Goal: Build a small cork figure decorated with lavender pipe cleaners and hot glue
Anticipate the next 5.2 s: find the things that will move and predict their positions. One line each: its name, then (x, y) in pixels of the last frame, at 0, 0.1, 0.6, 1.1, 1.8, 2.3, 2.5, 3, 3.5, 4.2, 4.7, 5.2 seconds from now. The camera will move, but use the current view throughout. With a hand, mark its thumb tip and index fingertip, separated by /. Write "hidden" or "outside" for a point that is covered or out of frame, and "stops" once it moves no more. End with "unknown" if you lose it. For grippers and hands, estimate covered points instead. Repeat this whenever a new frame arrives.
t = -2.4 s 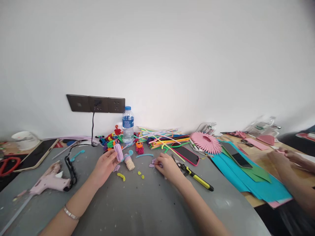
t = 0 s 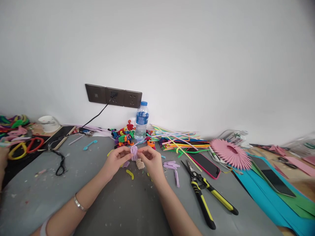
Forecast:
left hand: (135, 155)/(133, 154) (135, 155)/(132, 154) (134, 156)/(133, 155) (133, 156)/(133, 154) (133, 156)/(132, 154) (132, 156)/(134, 152) (132, 155)/(134, 153) (130, 154)/(133, 151) (129, 153)/(132, 150) (128, 151)/(129, 148) stops
right hand: (138, 153)/(137, 153) (138, 153)/(137, 154) (139, 154)/(137, 155) (140, 154)/(137, 156) (139, 154)/(140, 151) (140, 154)/(138, 153) (140, 154)/(136, 154) (140, 154)/(135, 153) (139, 155)/(133, 150) (135, 159)/(131, 148) stops

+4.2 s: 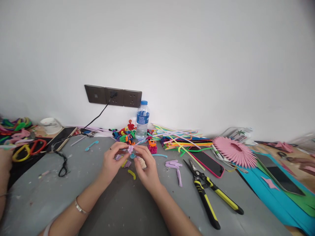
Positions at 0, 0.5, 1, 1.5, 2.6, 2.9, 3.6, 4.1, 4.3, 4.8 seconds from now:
lavender pipe cleaner bundle: (130, 149) (131, 150) (131, 150) (130, 150) (130, 150) (130, 149) (135, 152) stops
right hand: (137, 159)/(132, 148) (135, 160)/(131, 150) (135, 161)/(131, 149) (134, 161)/(131, 150) (134, 161)/(131, 149) (134, 162)/(131, 149) (133, 157)/(135, 152) (137, 154)/(138, 151) (136, 155)/(137, 152) (135, 156)/(135, 151)

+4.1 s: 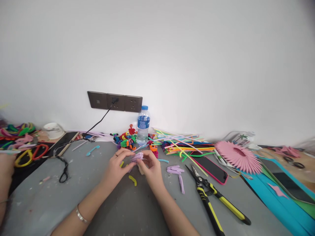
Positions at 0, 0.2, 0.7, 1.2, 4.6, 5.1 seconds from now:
lavender pipe cleaner bundle: (138, 157) (137, 158) (137, 159) (136, 157) (125, 148) (132, 155)
pink hot glue gun: hidden hidden hidden (29, 160) (136, 141) (159, 174)
left hand: (134, 160)/(134, 157) (133, 160)/(135, 157) (133, 160)/(135, 157) (132, 159)/(135, 155) (128, 152)/(130, 148) (134, 160)/(133, 154)
right hand: (138, 159)/(139, 156) (137, 161)/(138, 157) (136, 162)/(136, 156) (136, 163)/(139, 147) (135, 160)/(126, 162) (157, 184)/(144, 184)

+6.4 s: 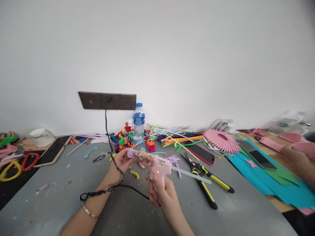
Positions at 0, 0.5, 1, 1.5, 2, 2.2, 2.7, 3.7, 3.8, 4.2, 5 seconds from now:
left hand: (137, 159)/(135, 153) (135, 157)/(134, 151) (134, 155)/(132, 150) (132, 154)/(130, 149) (136, 158)/(135, 153) (136, 159)/(136, 154) (137, 159)/(136, 153) (134, 156)/(131, 151) (134, 155)/(131, 151) (137, 159)/(134, 153) (136, 158)/(133, 152)
right hand: (156, 174)/(145, 180) (156, 175)/(149, 182) (157, 175)/(151, 183) (159, 173)/(152, 180) (156, 174)/(147, 180) (155, 174)/(146, 180) (156, 175)/(147, 182) (158, 174)/(153, 184) (158, 175)/(153, 183) (156, 175)/(150, 182) (158, 175)/(154, 185)

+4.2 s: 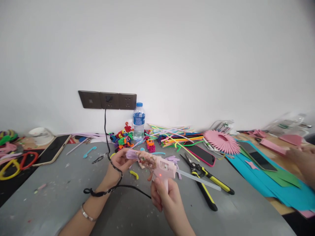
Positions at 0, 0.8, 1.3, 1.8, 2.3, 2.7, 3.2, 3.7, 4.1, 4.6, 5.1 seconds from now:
pink hot glue gun: (160, 167) (163, 166) (170, 165) (109, 173) (59, 179) (66, 177) stops
short folded lavender pipe cleaner: hidden hidden hidden hidden hidden hidden (170, 158) (169, 152) (174, 157) (156, 148) (145, 139)
right hand: (156, 176)/(149, 183) (158, 175)/(154, 185) (165, 175)/(162, 191) unknown

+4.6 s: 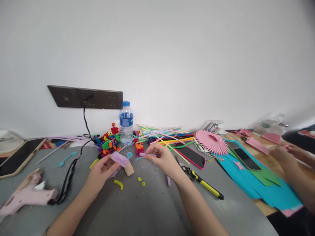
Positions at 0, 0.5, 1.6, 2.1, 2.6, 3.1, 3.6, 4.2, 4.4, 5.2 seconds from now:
lavender pipe cleaner bundle: (120, 159) (118, 158) (120, 160) (119, 160) (117, 159) (115, 160) (115, 160) (115, 162) stops
short folded lavender pipe cleaner: (143, 155) (131, 144) (122, 155) hidden hidden hidden hidden hidden hidden hidden
left hand: (120, 162)/(120, 158) (120, 160)/(119, 157) (121, 162)/(122, 160) (121, 163)/(122, 159) (119, 165)/(119, 160) (116, 164)/(117, 159) stops
right hand: (143, 155)/(146, 155) (130, 146)/(129, 142) (123, 157)/(124, 154) (123, 158)/(120, 157) (124, 158)/(120, 160) (124, 158)/(118, 161) (124, 158)/(122, 161) (124, 161)/(118, 163) stops

